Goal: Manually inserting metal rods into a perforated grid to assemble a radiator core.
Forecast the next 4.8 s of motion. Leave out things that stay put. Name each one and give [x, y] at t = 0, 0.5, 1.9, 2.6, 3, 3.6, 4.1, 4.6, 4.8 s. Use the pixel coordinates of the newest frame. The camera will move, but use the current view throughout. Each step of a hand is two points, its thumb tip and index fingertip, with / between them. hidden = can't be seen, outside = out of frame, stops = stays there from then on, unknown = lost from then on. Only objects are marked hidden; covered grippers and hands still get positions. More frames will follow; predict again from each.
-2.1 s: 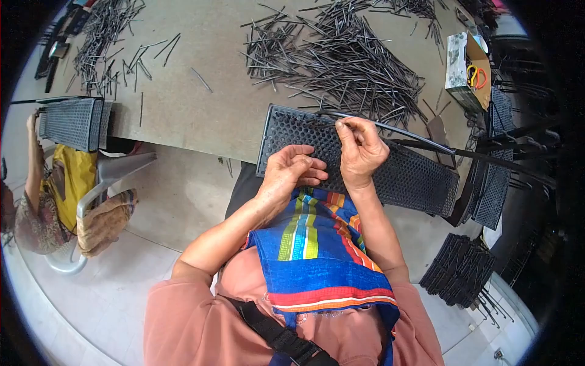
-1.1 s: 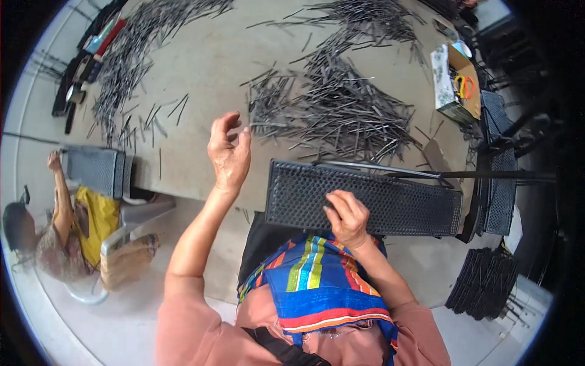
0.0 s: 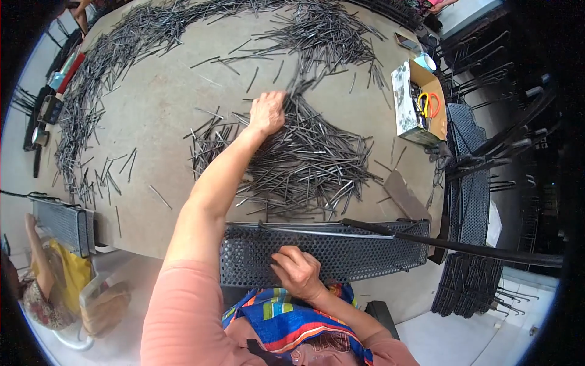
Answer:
bundle of dark metal rods: [291, 93] [261, 149] [219, 107] [234, 135] [233, 158] [209, 175] [209, 191] [201, 197] [174, 195]
left hand: [281, 111]/[283, 95] [272, 168]/[271, 128] [242, 122]/[238, 115] [254, 149]/[237, 134] [232, 151]/[233, 149] [213, 163]/[222, 156] [218, 205]/[222, 193] [209, 196]/[201, 189] [175, 180]/[176, 181]
right hand: [275, 267]/[277, 257] [277, 264]/[278, 256] [282, 134]/[251, 141] [250, 134]/[235, 144] [259, 135]/[247, 139] [220, 146]/[217, 155] [243, 118]/[238, 129] [241, 140]/[270, 123] [211, 168]/[217, 157]

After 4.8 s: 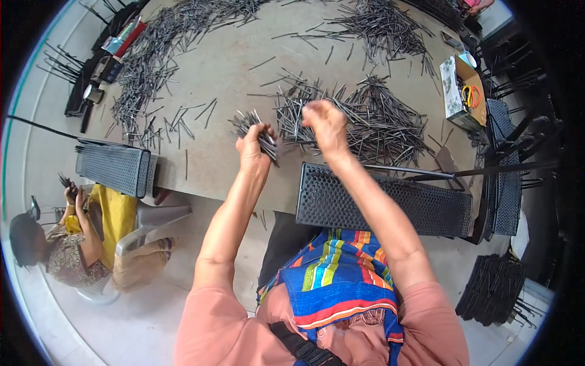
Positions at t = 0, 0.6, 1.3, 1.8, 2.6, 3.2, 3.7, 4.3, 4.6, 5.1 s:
bundle of dark metal rods: [259, 137] [291, 151] [351, 268] [344, 239] [339, 228] [332, 226] [332, 222] [330, 219] [334, 217] [339, 218]
thin dark metal rod: hidden hidden hidden hidden [358, 230] [366, 184] [354, 175] hidden hidden hidden
thin dark metal rod: hidden hidden hidden hidden hidden hidden [347, 214] [354, 212] [378, 178] [376, 177]
left hand: [262, 124]/[261, 126] [317, 161]/[313, 152] [357, 281]/[362, 269] [358, 256]/[360, 245] [352, 237]/[353, 228] [346, 231]/[346, 228] [343, 230]/[344, 225] [345, 226]/[347, 219] [346, 223]/[346, 221] [350, 226]/[351, 222]
right hand: [303, 112]/[306, 107] [321, 142]/[310, 146] [353, 247]/[346, 247] [357, 239]/[356, 234] [359, 221]/[359, 222] [367, 183]/[368, 178] [358, 177]/[359, 171] [358, 200]/[358, 197] [377, 178]/[380, 174] [376, 177]/[379, 173]

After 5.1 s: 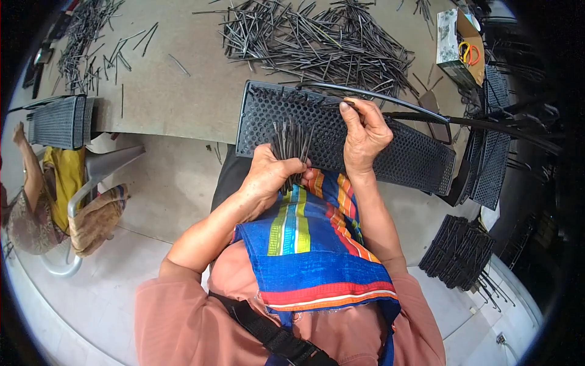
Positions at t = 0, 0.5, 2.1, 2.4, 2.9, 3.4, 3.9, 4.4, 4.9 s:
thin dark metal rod: hidden hidden [356, 106] [356, 108] [335, 106] [337, 100] [333, 103] hidden hidden
thin dark metal rod: hidden hidden [320, 143] [317, 140] [323, 144] [319, 135] stops
left hand: [305, 164]/[306, 159] [307, 164]/[309, 153] [312, 162]/[313, 152] [309, 165]/[311, 152] [315, 166]/[318, 153] [312, 163]/[315, 149] stops
right hand: [344, 105]/[348, 100] [337, 110]/[340, 103] [355, 106]/[360, 105] [355, 107]/[360, 106] [338, 107]/[343, 102] [342, 104]/[345, 99] [339, 107]/[339, 102] [342, 110]/[340, 99] [336, 116]/[332, 98]

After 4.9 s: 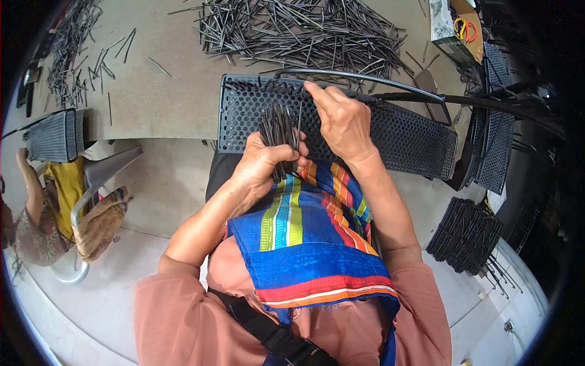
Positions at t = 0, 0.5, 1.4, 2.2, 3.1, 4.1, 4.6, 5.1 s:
bundle of dark metal rods: [280, 139] [297, 140] [294, 137] [294, 141] [298, 139] [297, 138] [303, 144] [306, 147]
thin dark metal rod: [300, 120] [314, 128] hidden hidden hidden hidden hidden hidden
thin dark metal rod: hidden hidden [314, 123] [350, 110] [338, 91] [338, 90] hidden hidden
thin dark metal rod: hidden hidden hidden hidden hidden hidden [323, 147] [335, 140]
left hand: [297, 154]/[301, 137] [311, 160]/[315, 149] [310, 149]/[312, 140] [311, 149]/[313, 142] [313, 149]/[316, 142] [312, 148]/[314, 141] [320, 156]/[323, 146] [324, 156]/[327, 154]
right hand: [320, 101]/[313, 84] [315, 127]/[316, 110] [331, 109]/[336, 95] [363, 107]/[368, 103] [341, 91]/[344, 83] [343, 95]/[344, 86] [322, 137]/[323, 136] [336, 128]/[336, 129]

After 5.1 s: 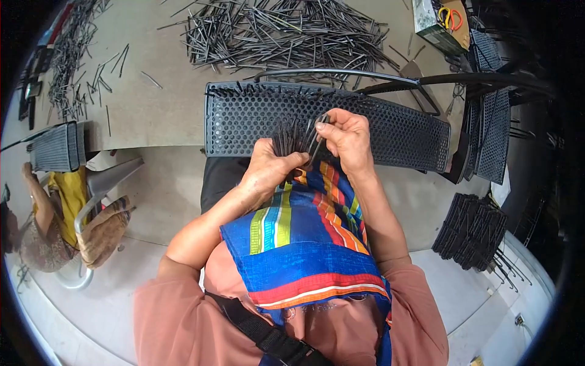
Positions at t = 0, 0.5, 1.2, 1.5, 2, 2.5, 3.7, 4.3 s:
bundle of dark metal rods: [288, 146] [274, 159] [264, 170] [264, 168] [257, 162] [253, 162] [214, 157] [209, 155]
thin dark metal rod: [317, 137] [336, 120] [332, 96] [330, 91] [335, 86] hidden hidden hidden
thin dark metal rod: hidden hidden [279, 150] [282, 149] [277, 140] [271, 144] [226, 89] [207, 91]
left hand: [306, 154]/[309, 151] [288, 173]/[292, 169] [279, 176]/[283, 173] [277, 173]/[282, 169] [272, 165]/[275, 158] [268, 168]/[271, 156] [228, 159]/[227, 152] [224, 151]/[223, 146]
right hand: [317, 126]/[318, 126] [346, 113]/[344, 109] [335, 99]/[338, 93] [335, 95]/[338, 87] [339, 91]/[341, 85] [270, 146]/[271, 147] [226, 89]/[224, 85] [213, 89]/[212, 84]

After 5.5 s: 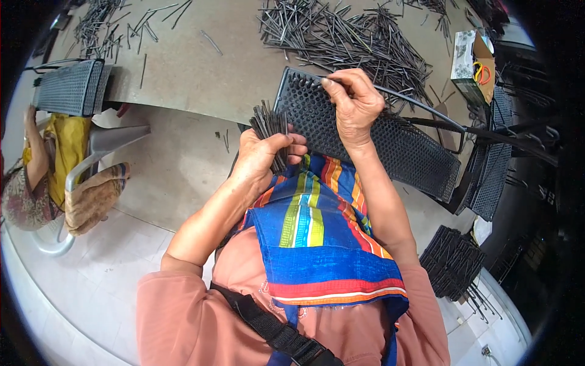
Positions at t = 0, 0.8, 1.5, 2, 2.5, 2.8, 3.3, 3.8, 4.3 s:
bundle of dark metal rods: [273, 134] [274, 136] [278, 134] [280, 135] [288, 130] [293, 132] [289, 137] [284, 132] [290, 135]
thin dark metal rod: [324, 81] [314, 81] [310, 83] hidden hidden hidden hidden hidden hidden
thin dark metal rod: hidden [295, 124] [299, 123] [303, 120] [330, 85] [321, 90] hidden hidden hidden
thin dark metal rod: hidden hidden hidden hidden hidden hidden [315, 130] [326, 127] [347, 93]
left hand: [290, 136]/[291, 129] [293, 138]/[294, 130] [295, 137]/[296, 128] [299, 136]/[300, 126] [304, 134]/[307, 128] [310, 135]/[310, 130] [309, 137]/[312, 131] [305, 131]/[308, 127] [305, 137]/[309, 132]
right hand: [325, 80]/[330, 78] [317, 83]/[319, 78] [317, 85]/[317, 81] [304, 107]/[306, 103] [334, 86]/[337, 81] [327, 96]/[328, 88] [310, 123]/[315, 129] [334, 114]/[334, 112] [347, 93]/[349, 91]

